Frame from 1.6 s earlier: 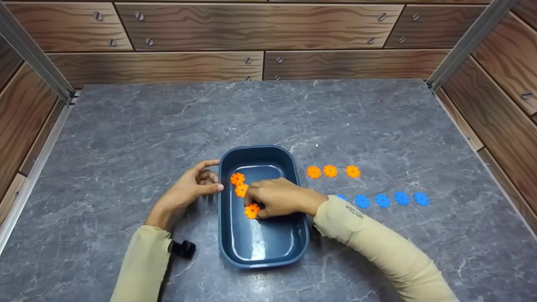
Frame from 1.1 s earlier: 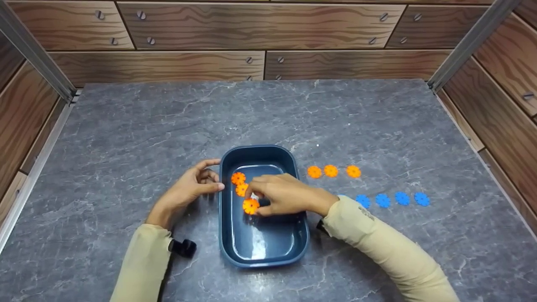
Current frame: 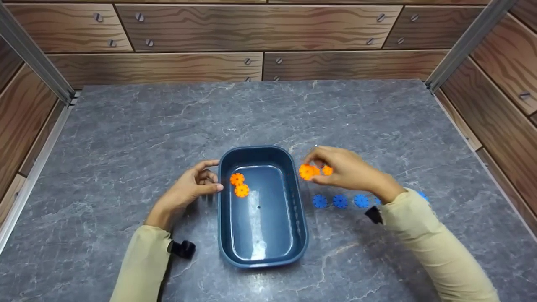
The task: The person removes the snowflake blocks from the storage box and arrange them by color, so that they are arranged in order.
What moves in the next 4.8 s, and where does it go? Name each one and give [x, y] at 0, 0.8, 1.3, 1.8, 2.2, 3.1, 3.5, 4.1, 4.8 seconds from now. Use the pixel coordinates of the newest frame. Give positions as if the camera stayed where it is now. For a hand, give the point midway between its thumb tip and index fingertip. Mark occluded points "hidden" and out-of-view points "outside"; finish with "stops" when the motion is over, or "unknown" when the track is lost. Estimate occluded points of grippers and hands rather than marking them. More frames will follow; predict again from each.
orange snowflake block: [306, 172] [356, 165] [369, 165] [374, 170] [372, 171] [370, 171] [371, 171] hidden hidden
right hand: [314, 176] [360, 169] [373, 170] [379, 175] [377, 175] [375, 175] [375, 173] [361, 165] [323, 163]

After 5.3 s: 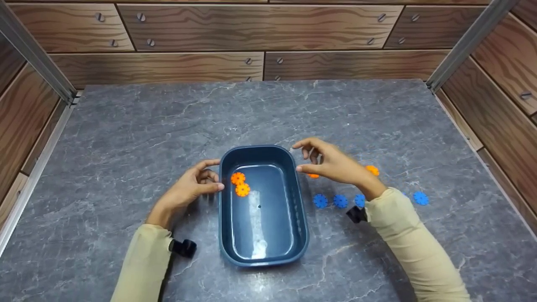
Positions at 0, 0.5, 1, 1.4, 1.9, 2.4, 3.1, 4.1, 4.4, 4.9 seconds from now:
orange snowflake block: [238, 178] [238, 178] [238, 178] [238, 178] [238, 178] [236, 178] [241, 184] [251, 169] [264, 159] [299, 146]
right hand: [302, 163] [280, 166] [262, 172] [254, 176] [251, 181] [248, 184] [251, 186] [260, 174] [273, 164] [307, 152]

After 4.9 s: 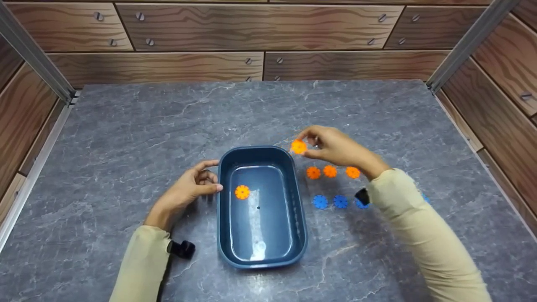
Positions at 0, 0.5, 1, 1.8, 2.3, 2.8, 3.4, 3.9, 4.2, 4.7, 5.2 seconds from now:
orange snowflake block: [299, 147] [335, 143] [365, 145] [388, 156] [392, 166] [392, 171] stops
right hand: [307, 153] [341, 149] [369, 150] [393, 162] [396, 171] [395, 174] [394, 175] [394, 164] [383, 160] [355, 161] [324, 163]

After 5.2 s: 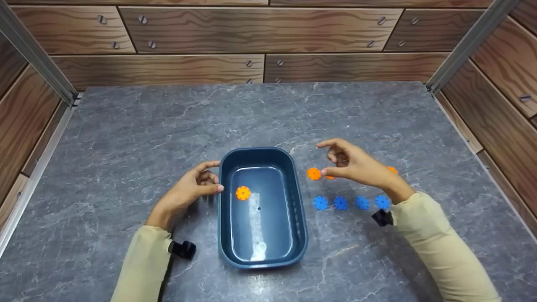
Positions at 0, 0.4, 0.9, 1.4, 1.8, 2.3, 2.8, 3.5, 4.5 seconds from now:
orange snowflake block: [243, 193] [243, 193] [243, 193] [243, 193] [243, 193] [243, 194] [245, 193] [247, 191] [277, 170]
right hand: [325, 164] [300, 170] [269, 181] [255, 188] [251, 194] [251, 197] [251, 198] [252, 195] [281, 175]

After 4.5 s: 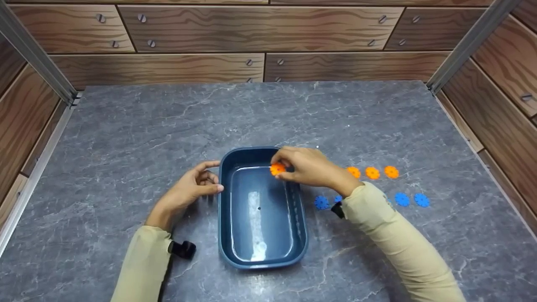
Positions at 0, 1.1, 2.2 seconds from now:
orange snowflake block: [278, 169] [363, 148] hidden
right hand: [282, 174] [365, 154] unknown

